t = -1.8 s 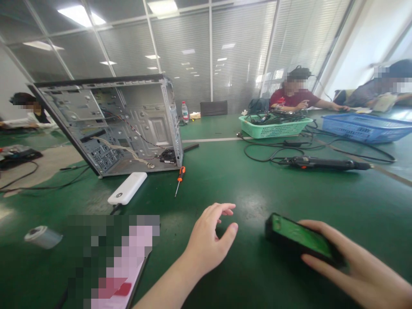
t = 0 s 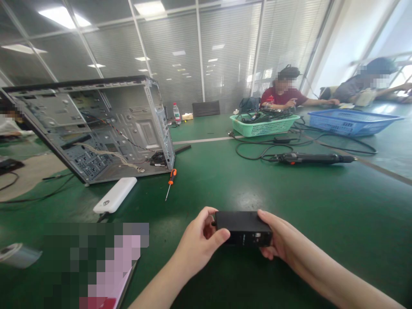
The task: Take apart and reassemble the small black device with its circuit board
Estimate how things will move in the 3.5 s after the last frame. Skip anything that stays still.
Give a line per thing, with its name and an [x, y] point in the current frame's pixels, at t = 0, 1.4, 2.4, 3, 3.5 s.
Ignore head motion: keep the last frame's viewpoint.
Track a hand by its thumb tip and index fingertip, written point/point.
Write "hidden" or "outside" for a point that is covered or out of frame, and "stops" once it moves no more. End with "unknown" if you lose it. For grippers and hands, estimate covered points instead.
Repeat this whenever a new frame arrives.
black plastic device casing: [242, 228] [238, 225] [245, 242] [244, 232] [236, 230]
green circuit board: hidden [236, 229] hidden [245, 223] [237, 228]
left hand: [230, 227]/[223, 221] [210, 238]/[225, 218] [223, 222]/[223, 210] [230, 237]/[225, 208] [231, 245]/[226, 221]
right hand: [252, 210]/[256, 225] [261, 237]/[252, 222] [246, 236]/[240, 229] [246, 235]/[237, 213] [250, 239]/[233, 214]

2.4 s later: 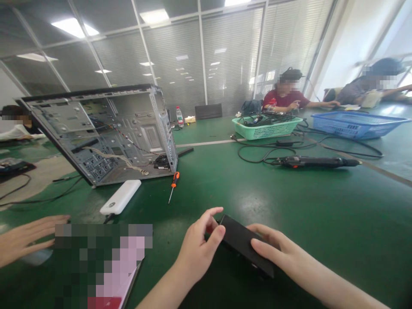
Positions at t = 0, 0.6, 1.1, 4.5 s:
black plastic device casing: [247, 245] [245, 235] [237, 233] [237, 227]
green circuit board: hidden [246, 226] [239, 231] hidden
left hand: [224, 225]/[224, 213] [232, 240]/[227, 211] [233, 248]/[228, 225] [231, 242]/[228, 220]
right hand: [247, 239]/[242, 232] [247, 238]/[238, 217] [251, 242]/[234, 218] unknown

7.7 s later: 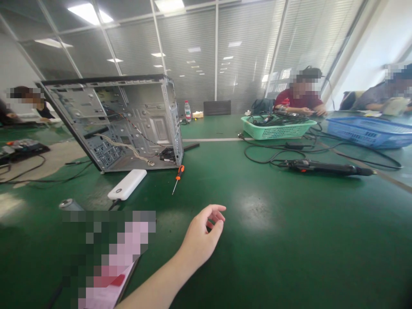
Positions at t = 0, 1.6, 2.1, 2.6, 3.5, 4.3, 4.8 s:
black plastic device casing: hidden hidden hidden [312, 221] [242, 220] [246, 232] [242, 230]
green circuit board: hidden hidden hidden [312, 214] [241, 215] hidden hidden
left hand: [220, 222]/[227, 212] [223, 227]/[231, 216] [223, 226]/[230, 216] [226, 229]/[231, 214] [229, 227]/[224, 207] [226, 218]/[227, 220] [218, 208]/[221, 229]

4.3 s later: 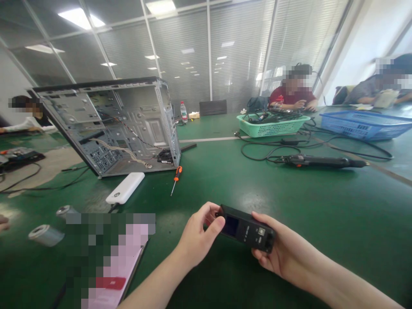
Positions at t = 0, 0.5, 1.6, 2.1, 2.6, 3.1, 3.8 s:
black plastic device casing: [245, 228] [241, 227] [241, 218] [237, 217] [234, 221] [234, 223] [228, 226]
green circuit board: hidden hidden [239, 219] [235, 213] [235, 218] [234, 220] [226, 217]
left hand: [225, 215]/[226, 218] [217, 207]/[221, 227] [221, 228]/[225, 208] [225, 227]/[221, 201] [229, 236]/[226, 213] stops
right hand: [248, 216]/[247, 228] [249, 217]/[249, 237] [256, 228]/[249, 202] [247, 224]/[243, 210] [249, 227]/[243, 208] [246, 223]/[236, 204] [225, 218]/[221, 215]

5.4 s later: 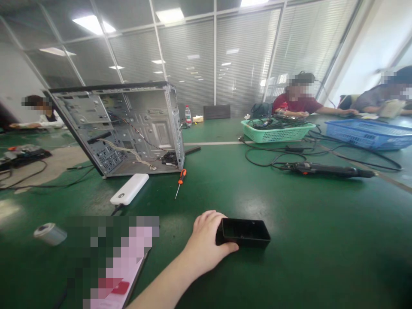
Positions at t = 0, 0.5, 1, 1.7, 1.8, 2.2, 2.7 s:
black plastic device casing: [243, 233] [243, 232] [240, 224] [244, 226] [248, 231] stops
left hand: [236, 248]/[232, 226] [237, 248]/[232, 226] [230, 236]/[231, 214] [227, 217]/[225, 202] [224, 213]/[231, 212] [220, 208]/[225, 229] [220, 211]/[231, 214]

